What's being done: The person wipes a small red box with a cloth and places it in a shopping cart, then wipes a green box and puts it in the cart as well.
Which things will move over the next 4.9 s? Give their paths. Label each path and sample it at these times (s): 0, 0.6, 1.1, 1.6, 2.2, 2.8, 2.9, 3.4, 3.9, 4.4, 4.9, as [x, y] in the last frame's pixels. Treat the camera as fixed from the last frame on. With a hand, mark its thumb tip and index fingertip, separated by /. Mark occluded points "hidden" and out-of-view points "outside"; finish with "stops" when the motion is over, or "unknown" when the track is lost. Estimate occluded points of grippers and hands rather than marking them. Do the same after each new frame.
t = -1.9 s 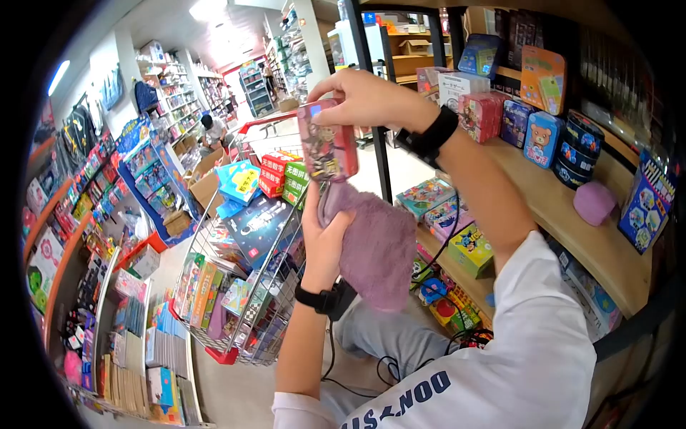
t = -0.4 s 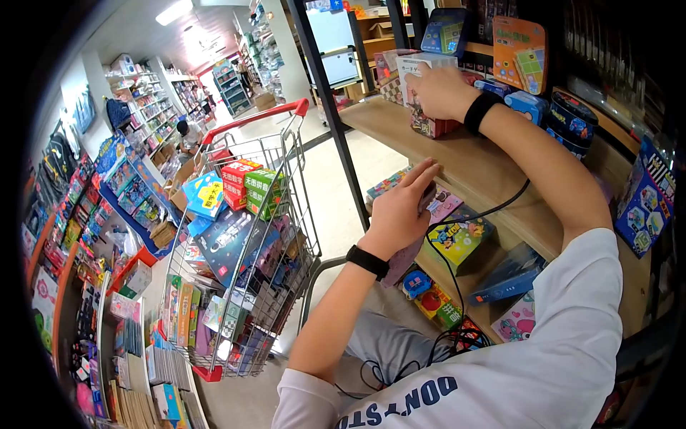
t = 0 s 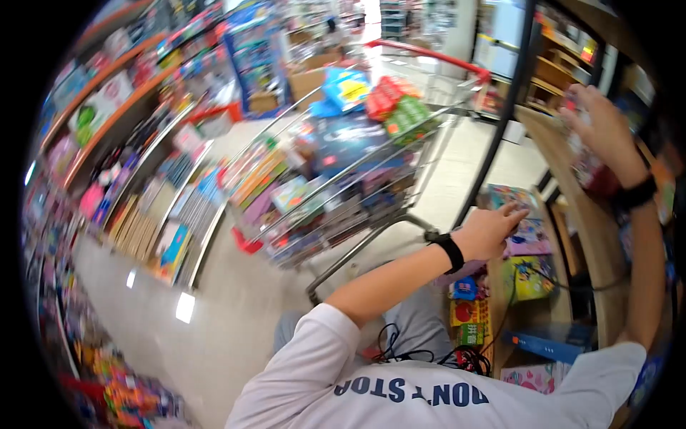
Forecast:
small red illustrated tin box: [585, 148] hidden hidden [596, 165] [596, 165] [596, 165] [596, 165] [596, 165] [596, 165] hidden hidden
small red illustrated tin box: hidden hidden hidden hidden hidden hidden hidden [263, 209] [226, 331] [277, 389] [310, 391]
purple cleaning cloth: [461, 272] [275, 251] [268, 251] [270, 255] [271, 254] [266, 258] [266, 263] [262, 251] [290, 329] [300, 394] [330, 394]
left hand: [503, 240]/[524, 211] [252, 235]/[248, 211] [248, 222]/[250, 220] [257, 226]/[258, 228] [259, 225]/[256, 227] [262, 223]/[256, 223] [259, 228]/[255, 225] [226, 231]/[230, 227] [258, 339]/[261, 330] [280, 404]/[282, 398] [311, 403]/[307, 393]
right hand: [570, 110]/[575, 87] [278, 181]/[287, 164] [258, 220]/[256, 216] [268, 227]/[270, 224] [270, 222]/[269, 220] [273, 227]/[266, 223] [270, 228]/[261, 224] [247, 202]/[244, 191] [233, 327]/[233, 308] [276, 379]/[273, 382] [309, 380]/[304, 382]

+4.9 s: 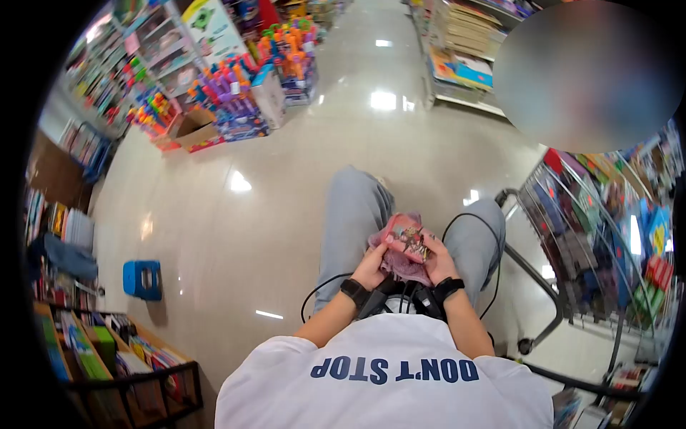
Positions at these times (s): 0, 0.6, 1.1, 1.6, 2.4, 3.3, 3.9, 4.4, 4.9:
small red illustrated tin box: [406, 237] [441, 249] [425, 250] [413, 252] [433, 259] [430, 254] [396, 242] [378, 238] [376, 249]
purple cleaning cloth: [401, 261] [421, 264] [408, 249] [404, 265] [423, 276] [420, 269] [420, 258] [410, 248] [408, 262]
left hand: [388, 239]/[397, 233] [413, 245]/[418, 238] [419, 260]/[418, 239] [400, 246]/[404, 233] [428, 246]/[432, 241] [416, 242]/[412, 224] [398, 240]/[405, 236] [369, 235]/[381, 230] [367, 247]/[382, 240]
right hand: [427, 236]/[418, 230] [461, 255]/[449, 243] [433, 264]/[433, 256] [435, 240]/[439, 230] [450, 251]/[442, 249] [449, 244]/[443, 239] [416, 243]/[422, 225] [442, 208]/[440, 203] [454, 210]/[456, 210]

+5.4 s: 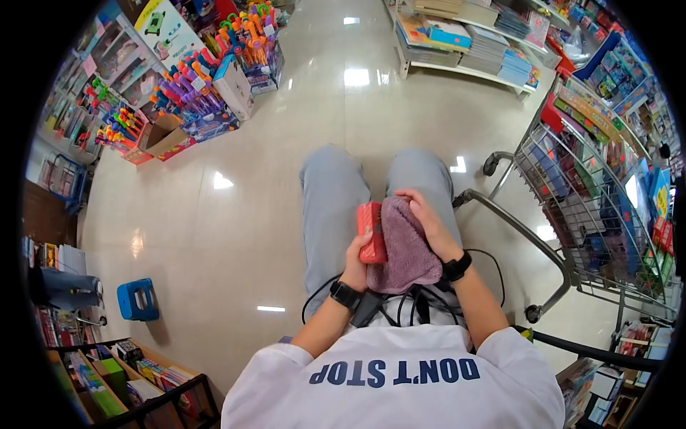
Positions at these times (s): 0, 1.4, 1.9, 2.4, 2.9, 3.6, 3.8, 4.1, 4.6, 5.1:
small red illustrated tin box: [372, 232] [434, 221] [433, 232] [428, 233] [423, 229] [410, 240] [407, 241] [402, 237] [407, 241] [413, 244]
purple cleaning cloth: [405, 247] [458, 229] [459, 216] [461, 218] [448, 226] [442, 227] [440, 228] [436, 233] [441, 230] [448, 224]
left hand: [366, 231]/[383, 223] [429, 207]/[456, 214] [422, 211]/[446, 218] [419, 213]/[438, 218] [411, 210]/[432, 211] [410, 213]/[436, 222] [405, 210]/[436, 222] [394, 204]/[431, 212] [406, 210]/[436, 220] [405, 209]/[437, 221]
right hand: [408, 206]/[396, 196] [463, 269]/[453, 238] [457, 248]/[452, 218] [471, 235]/[471, 210] [455, 261]/[444, 237] [440, 261]/[433, 238] [440, 264]/[430, 242] [441, 273]/[425, 256] [443, 268]/[430, 246] [449, 258]/[442, 238]

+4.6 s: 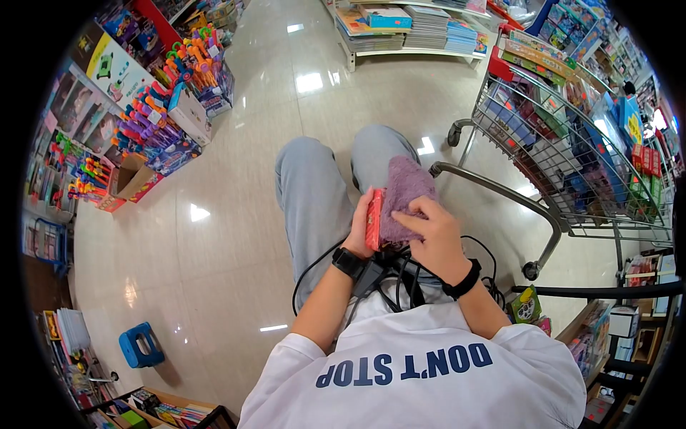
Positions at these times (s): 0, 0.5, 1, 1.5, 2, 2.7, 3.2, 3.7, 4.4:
left hand: [369, 187]/[402, 191] [367, 186]/[403, 191] [359, 184]/[397, 185] [363, 185]/[397, 188] [359, 184]/[398, 186] [377, 190]/[411, 206] [365, 184]/[402, 187] [364, 183]/[403, 187] unknown
right hand: [419, 236]/[399, 215] [424, 225]/[410, 206] [420, 230]/[403, 213] [421, 228]/[406, 205] [420, 230]/[404, 217] [426, 221]/[413, 197] [417, 233]/[396, 216] [418, 233]/[400, 221] [416, 230]/[402, 221]

